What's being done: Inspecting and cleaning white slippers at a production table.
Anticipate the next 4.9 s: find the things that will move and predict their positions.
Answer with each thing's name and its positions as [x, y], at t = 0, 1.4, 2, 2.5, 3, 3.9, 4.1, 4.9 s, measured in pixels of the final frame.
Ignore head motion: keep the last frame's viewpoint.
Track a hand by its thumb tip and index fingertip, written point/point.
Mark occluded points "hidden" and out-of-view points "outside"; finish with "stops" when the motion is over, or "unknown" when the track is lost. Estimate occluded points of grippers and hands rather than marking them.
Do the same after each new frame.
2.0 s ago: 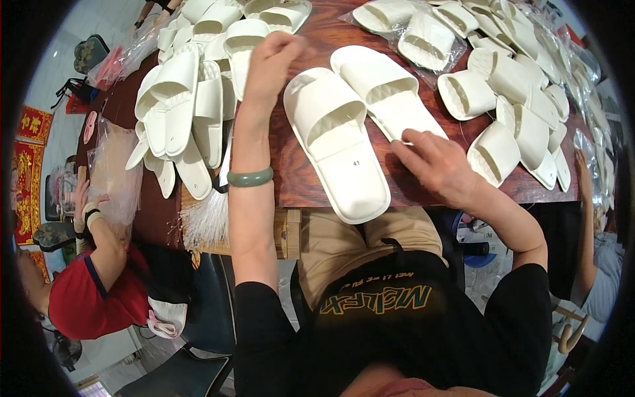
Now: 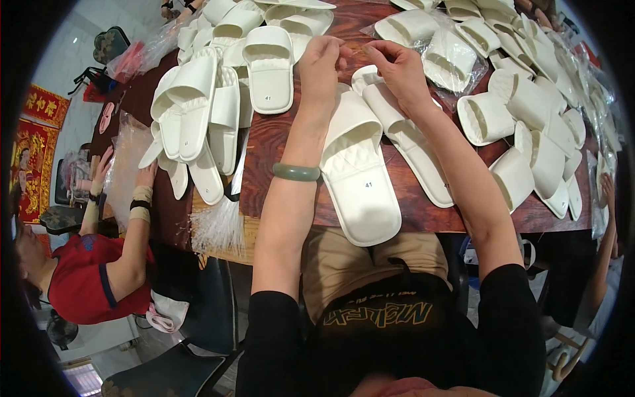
white slide slipper: [357, 169] [357, 169] [357, 169] [357, 169] [357, 169] [357, 169] [357, 169] [348, 146]
white slide slipper: [405, 139] [405, 139] [405, 139] [405, 139] [405, 139] [405, 139] [405, 139] [415, 126]
left hand: [338, 41]/[343, 41] [349, 44]/[355, 48] [354, 50]/[363, 52] [360, 48]/[365, 54] [360, 48]/[366, 55] [357, 47]/[364, 53] [328, 34]/[332, 38] [404, 121]/[375, 136]
right hand: [366, 50]/[365, 51] [369, 47]/[366, 49] [367, 50]/[365, 52] [367, 52]/[365, 54] [366, 51]/[366, 53] [367, 53]/[363, 55] [365, 53]/[364, 56] outside

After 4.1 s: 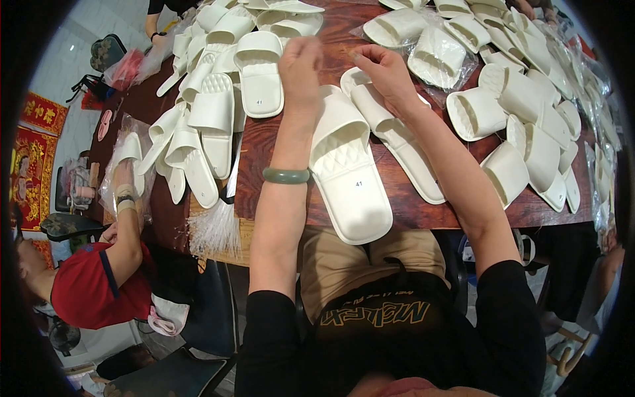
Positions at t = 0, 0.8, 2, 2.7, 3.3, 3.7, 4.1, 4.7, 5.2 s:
white slide slipper: [349, 167] [339, 148] [157, 141] [174, 167] stops
white slide slipper: [395, 137] [405, 126] [184, 123] [201, 138] stops
white slide slipper: [541, 156] [541, 156] [541, 156] [540, 164] [510, 148] [513, 126] [508, 118] [359, 155] [358, 133]
white slide slipper: hidden hidden hidden hidden hidden [488, 95] [522, 187] [409, 145] [392, 163]
left hand: [315, 37]/[319, 41] [393, 120]/[365, 135] [185, 154]/[183, 152] [254, 162]/[251, 143] [433, 141]/[427, 132] [435, 145]/[426, 134] [468, 225]/[456, 163] [332, 151]/[308, 122] [335, 129]/[311, 99]
right hand: [352, 54]/[351, 57] outside [277, 253]/[259, 232] [552, 149]/[554, 137] [523, 131]/[514, 121] [517, 114]/[508, 100] [536, 115]/[525, 92] [387, 149]/[386, 112] [428, 302]/[392, 135]

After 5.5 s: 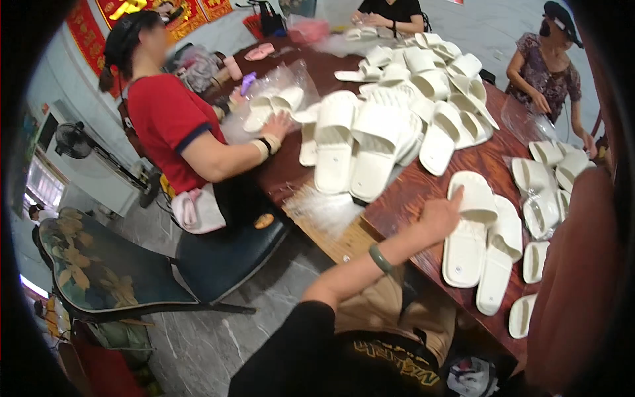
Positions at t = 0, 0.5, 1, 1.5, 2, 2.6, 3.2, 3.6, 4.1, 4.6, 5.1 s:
white slide slipper: [467, 228] [469, 230] [463, 220] [463, 220] [457, 219] [452, 219] [478, 214] [478, 214] [453, 225] [457, 222] [461, 220]
white slide slipper: [499, 254] [499, 254] [487, 260] [485, 261] [482, 259] [483, 258] [492, 252] stops
thin clear plastic tie: hidden hidden hidden hidden hidden hidden hidden [459, 278] [465, 250] [466, 220] [467, 207]
left hand: [455, 215]/[455, 185] [460, 217]/[459, 186] [460, 201]/[466, 177] [458, 203]/[463, 179] [451, 201]/[458, 179] [446, 198]/[454, 179] [438, 192]/[466, 202] [467, 215]/[482, 236] [469, 167]/[468, 170] [468, 161]/[465, 163] [472, 167]/[459, 177]
right hand: [425, 361]/[451, 253] [500, 256]/[498, 194] [496, 242]/[504, 212] [488, 210]/[494, 185] [486, 208]/[490, 188] [483, 209]/[489, 189] [479, 224]/[469, 196] [455, 300]/[438, 303] [474, 277]/[459, 278] [473, 241]/[464, 234] [465, 211]/[463, 211]

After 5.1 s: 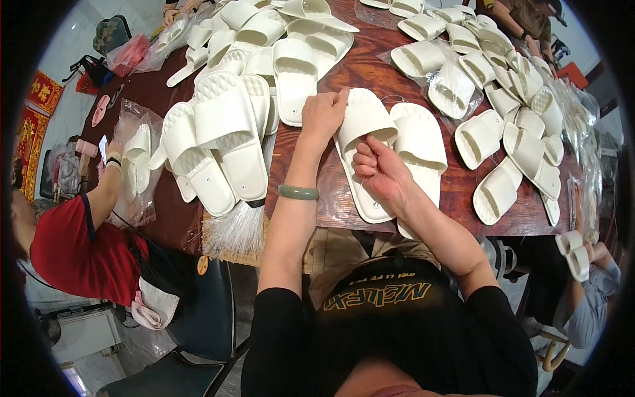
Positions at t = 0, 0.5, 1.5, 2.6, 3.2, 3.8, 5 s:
white slide slipper: [368, 147] [367, 148] [370, 159] [366, 169] [357, 169] [355, 169] [369, 171]
white slide slipper: [420, 164] [420, 164] [418, 171] [418, 175] [418, 181] [419, 182] [417, 171]
thin clear plastic tie: [365, 133] [361, 130] hidden hidden [392, 176] [395, 183] [387, 173]
left hand: [348, 89]/[339, 104] [355, 103]/[356, 104] [360, 86]/[363, 84] [419, 128]/[413, 131] [367, 93]/[366, 97] [359, 93]/[357, 97] [410, 113]/[408, 115]
right hand: [366, 138]/[363, 141] [356, 137]/[359, 141] [448, 193]/[439, 177] [405, 190]/[404, 176] [429, 206]/[432, 194] [442, 221]/[444, 211] [410, 179]/[408, 169]

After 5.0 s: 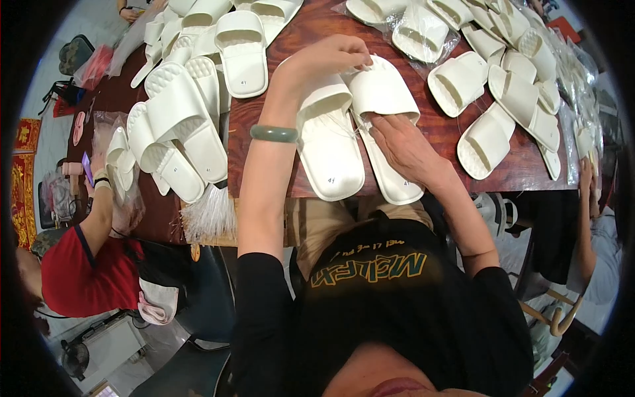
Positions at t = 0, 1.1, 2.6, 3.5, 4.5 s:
thin clear plastic tie: [352, 131] [346, 44] [343, 45] [346, 52] [348, 52]
left hand: [370, 62]/[370, 64] [349, 40]/[351, 46] [336, 46]/[339, 47] [344, 49]/[345, 51] [345, 49]/[346, 53]
right hand: [379, 134]/[376, 123] [395, 123]/[392, 106] [353, 52]/[349, 53] [353, 55]/[350, 53] [354, 59]/[350, 56]

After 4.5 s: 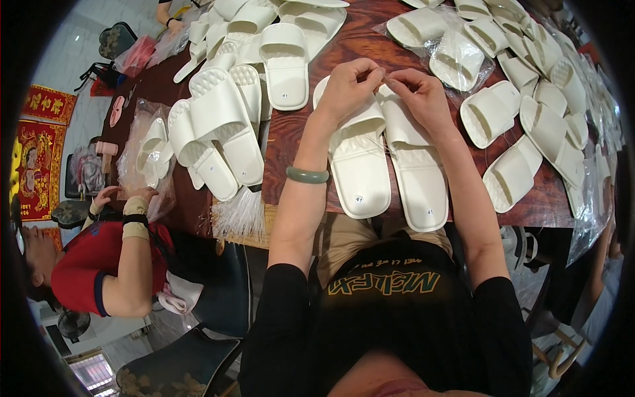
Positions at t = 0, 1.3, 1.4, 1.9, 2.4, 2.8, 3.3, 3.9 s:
white slide slipper: [358, 151] [358, 151] [358, 151] [358, 151] [355, 133] [302, 79] [237, 14] [232, 39]
white slide slipper: [414, 157] [414, 157] [414, 157] [414, 157] [414, 151] [355, 125] [270, 25] [279, 36]
left hand: [383, 72]/[384, 76] [383, 75]/[382, 80] [382, 76]/[381, 82] [198, 319]/[232, 309] [395, 134]/[378, 129] [310, 119]/[318, 99] [247, 13]/[238, 15] [358, 70]/[347, 82]
right hand: [391, 83]/[388, 80] [389, 84]/[387, 80] [392, 80]/[390, 80] [400, 72]/[396, 70] [423, 62]/[415, 58] [403, 73]/[397, 73] [379, 80]/[378, 81] [497, 108]/[507, 89]

